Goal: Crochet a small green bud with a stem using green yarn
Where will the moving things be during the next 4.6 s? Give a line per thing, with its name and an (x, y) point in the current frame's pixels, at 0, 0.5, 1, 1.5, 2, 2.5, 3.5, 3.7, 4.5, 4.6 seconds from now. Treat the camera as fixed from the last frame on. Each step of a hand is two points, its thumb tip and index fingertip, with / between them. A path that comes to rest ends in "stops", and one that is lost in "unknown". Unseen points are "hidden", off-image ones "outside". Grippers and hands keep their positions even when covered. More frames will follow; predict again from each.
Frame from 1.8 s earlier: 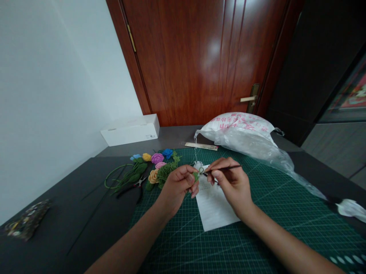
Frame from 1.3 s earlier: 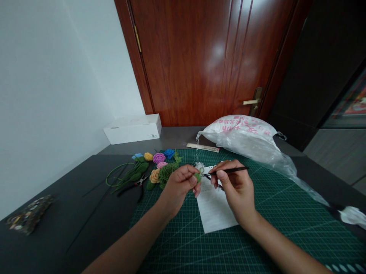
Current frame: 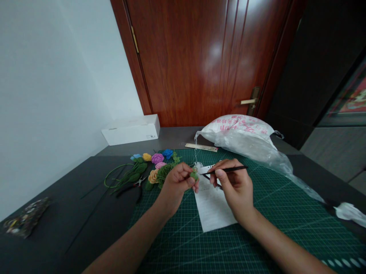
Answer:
black tweezers: (225, 170) (226, 170) (222, 172) (227, 170) (225, 175) (220, 189) (226, 178) (223, 182) (231, 170) (228, 168)
left hand: (199, 178)/(191, 176) (200, 179)/(191, 178) (203, 183)/(194, 180) (200, 179)/(191, 179) (202, 181)/(192, 179) (204, 187)/(194, 182) (199, 181)/(195, 178) stops
right hand: (217, 169)/(216, 173) (218, 169)/(218, 173) (213, 171)/(212, 175) (217, 170)/(217, 173) (213, 175)/(212, 178) (205, 186)/(205, 194) (214, 178)/(213, 181) (211, 182)/(208, 187) (222, 169)/(221, 172) (221, 166)/(221, 170)

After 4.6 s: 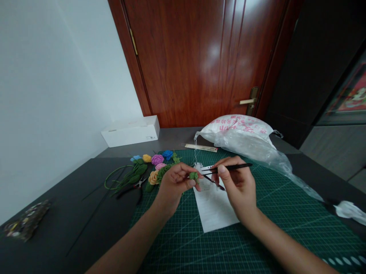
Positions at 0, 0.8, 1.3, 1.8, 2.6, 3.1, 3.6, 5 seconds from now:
small green crocheted bud: (193, 176) (200, 175) (202, 178) (203, 176) (202, 175) (193, 176) stops
black tweezers: (228, 168) (213, 172) (217, 176) (217, 175) (219, 179) (225, 162) (232, 162) (235, 167)
left hand: (200, 182)/(195, 174) (202, 183)/(203, 174) (202, 186)/(198, 180) (200, 184)/(198, 180) (200, 184)/(201, 175) (197, 180)/(194, 173) stops
right hand: (221, 166)/(221, 171) (199, 177)/(204, 178) (199, 181)/(207, 183) (199, 179)/(206, 181) (200, 181)/(207, 183) (220, 159)/(213, 171) (219, 168)/(221, 163) (223, 169)/(226, 169)

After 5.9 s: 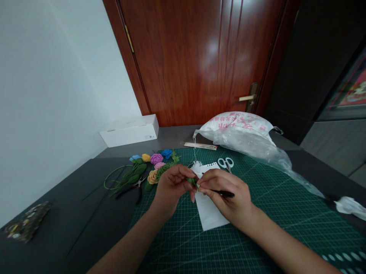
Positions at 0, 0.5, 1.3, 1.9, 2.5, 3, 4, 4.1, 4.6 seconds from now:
small green crocheted bud: (193, 181) (190, 173) (195, 173) (198, 173) (198, 175) (193, 172) (195, 178) (196, 178) (200, 183)
black tweezers: (218, 192) (222, 162) (212, 168) (212, 172) (211, 171) (206, 185) (212, 165) (211, 167) (213, 169)
left hand: (199, 186)/(193, 181) (196, 180)/(192, 172) (199, 179)/(199, 171) (198, 174)/(199, 178) (197, 173)/(200, 176) (192, 171)/(197, 172) (193, 176)/(198, 174) (194, 177)/(198, 172) (198, 185)/(200, 173)
right hand: (200, 188)/(201, 195) (218, 157)/(215, 166) (201, 173)/(203, 177) (201, 174)/(204, 178) (200, 174)/(201, 171) (211, 198)/(206, 195) (207, 170)/(200, 171) (201, 178)/(199, 174) (202, 177)/(204, 180)

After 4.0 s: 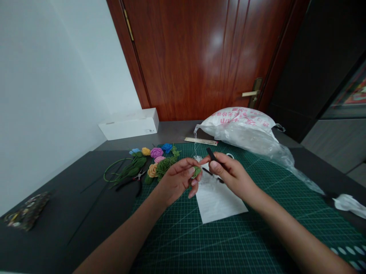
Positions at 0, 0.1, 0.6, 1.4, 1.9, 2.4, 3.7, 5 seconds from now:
small green crocheted bud: (196, 172) (197, 172) (201, 177) (193, 167) (193, 169) (196, 171) (199, 177) (197, 177)
black tweezers: (214, 159) (213, 162) (214, 164) (218, 168) (214, 172) (222, 159) (221, 159) (217, 175)
left hand: (195, 170)/(200, 168) (195, 171)/(199, 166) (200, 179)/(201, 167) (195, 169)/(193, 167) (196, 169)/(194, 167) (199, 173)/(195, 170) (203, 182)/(203, 178) (202, 179)/(198, 176)
right hand: (208, 165)/(201, 165) (203, 172)/(200, 168) (203, 171)/(205, 174) (213, 172)/(215, 171) (208, 182)/(213, 179) (216, 162)/(219, 161) (214, 158)/(220, 160) (203, 175)/(204, 180)

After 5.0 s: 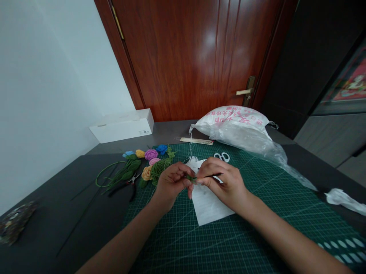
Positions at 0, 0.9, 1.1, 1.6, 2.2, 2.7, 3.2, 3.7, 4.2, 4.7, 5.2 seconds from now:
black tweezers: (210, 177) (214, 171) (213, 183) (220, 164) (215, 172) (220, 160) (219, 162) (211, 176) (220, 161) (217, 167) (223, 160)
left hand: (196, 182)/(192, 178) (194, 180)/(191, 174) (194, 182)/(190, 179) (190, 175)/(186, 172) (193, 181)/(189, 175) (191, 178)/(187, 173) (192, 179)/(188, 174) (193, 181)/(187, 177) (191, 176)/(185, 174) (193, 179)/(186, 175) (191, 176)/(183, 173)
right hand: (196, 178)/(198, 182) (202, 174)/(203, 179) (198, 185)/(196, 191) (210, 168)/(210, 167) (203, 175)/(202, 180) (213, 164)/(213, 162) (210, 162)/(213, 165) (200, 178)/(199, 182) (213, 163)/(213, 162) (205, 168)/(207, 172) (216, 162)/(216, 162)

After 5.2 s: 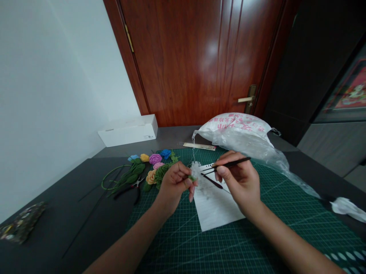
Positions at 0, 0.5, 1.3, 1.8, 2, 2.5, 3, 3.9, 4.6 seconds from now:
black tweezers: (226, 165) (221, 170) (224, 164) (220, 168) (218, 180) (222, 162) (218, 164) (219, 160) (219, 165)
right hand: (219, 167)/(219, 166) (212, 170)/(213, 173) (217, 165)/(218, 165) (210, 169)/(211, 173) (203, 180)/(203, 186) (221, 158)/(218, 164) (204, 167)/(208, 170) (216, 158)/(209, 160) (210, 166)/(214, 168)

